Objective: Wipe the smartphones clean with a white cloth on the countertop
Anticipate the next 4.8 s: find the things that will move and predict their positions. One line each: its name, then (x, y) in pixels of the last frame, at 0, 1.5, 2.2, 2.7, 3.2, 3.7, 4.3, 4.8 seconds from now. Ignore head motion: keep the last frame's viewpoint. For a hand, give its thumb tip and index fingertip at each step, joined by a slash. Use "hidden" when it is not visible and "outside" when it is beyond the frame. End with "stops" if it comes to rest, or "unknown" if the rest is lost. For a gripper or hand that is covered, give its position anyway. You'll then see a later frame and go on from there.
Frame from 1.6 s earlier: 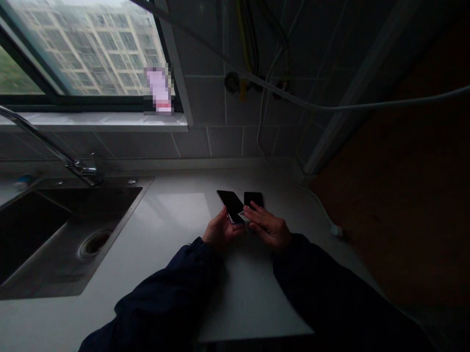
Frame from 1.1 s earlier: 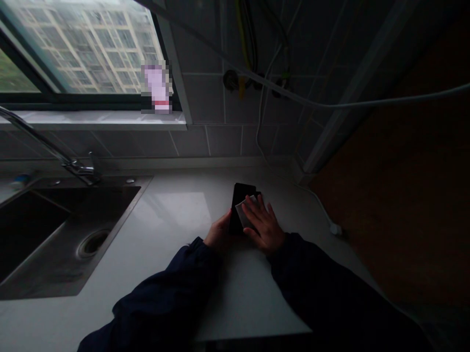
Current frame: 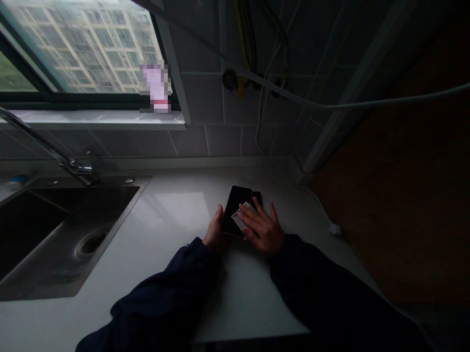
lilac smartphone: (236, 210) (235, 209) (223, 215) (228, 218) (235, 230) (242, 240) (239, 233) (240, 236)
small white cloth: (242, 216) (260, 227) (252, 235) (266, 212) (248, 209) (247, 211) (241, 222) (244, 214)
left hand: (223, 204)/(244, 209) (235, 214)/(238, 201) (226, 213)/(238, 210) (209, 202)/(246, 216) unknown
right hand: (245, 228)/(236, 214) (252, 212)/(247, 212) (244, 225)/(241, 222) (265, 200)/(262, 202) (249, 226)/(243, 206) (247, 234)/(239, 211) (236, 248)/(230, 227) (241, 239)/(235, 215)

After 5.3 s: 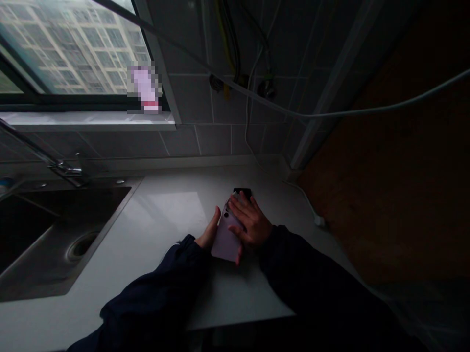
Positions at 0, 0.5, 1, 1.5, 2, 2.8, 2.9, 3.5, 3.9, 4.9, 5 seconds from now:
lilac smartphone: (228, 232) (222, 218) (224, 217) (227, 221) (226, 218) (226, 221) (226, 221) (222, 217) (224, 217) (228, 223) (227, 221)
small white cloth: (236, 204) (219, 230) (223, 212) (228, 205) (231, 205) (230, 210) (230, 209) (226, 207) (228, 211) (231, 208) (227, 217)
left hand: (219, 209)/(244, 215) (207, 202)/(231, 206) (210, 203)/(231, 202) (212, 205)/(233, 202) (212, 203)/(231, 200) (215, 203)/(235, 202) (216, 203)/(236, 203) (211, 202)/(236, 202) (215, 200)/(237, 203) (218, 204)/(238, 207) (216, 203)/(238, 208)
right hand: (227, 229)/(226, 205) (211, 264)/(206, 233) (216, 239)/(214, 214) (220, 233)/(219, 206) (222, 231)/(222, 205) (226, 233)/(219, 213) (227, 231)/(221, 212) (231, 229)/(223, 218) (229, 232)/(223, 214) (228, 231)/(223, 211) (227, 235)/(219, 222)

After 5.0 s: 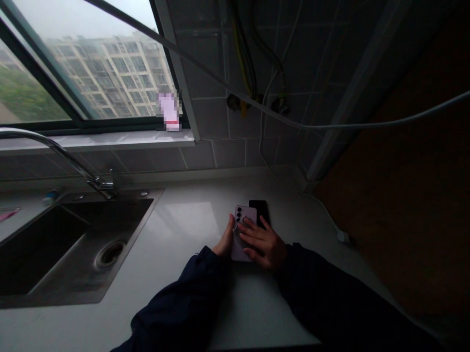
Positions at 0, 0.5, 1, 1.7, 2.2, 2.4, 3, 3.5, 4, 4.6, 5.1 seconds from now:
lilac smartphone: (244, 234) (243, 237) (244, 239) (244, 237) (245, 241) (246, 243) (247, 246) (249, 248) (242, 234) (244, 236) (247, 243)
small white cloth: (245, 230) (246, 227) (249, 224) (248, 224) (251, 223) (250, 221) (249, 220) (250, 221) (242, 237) (246, 227) (247, 221)
right hand: (246, 250)/(238, 235) (245, 251)/(239, 229) (245, 246)/(243, 220) (245, 248)/(240, 225) (247, 244)/(244, 219) (247, 244)/(246, 216) (247, 242)/(246, 217) (250, 238)/(247, 215) (240, 261)/(231, 239) (243, 249)/(239, 225) (244, 246)/(243, 219)

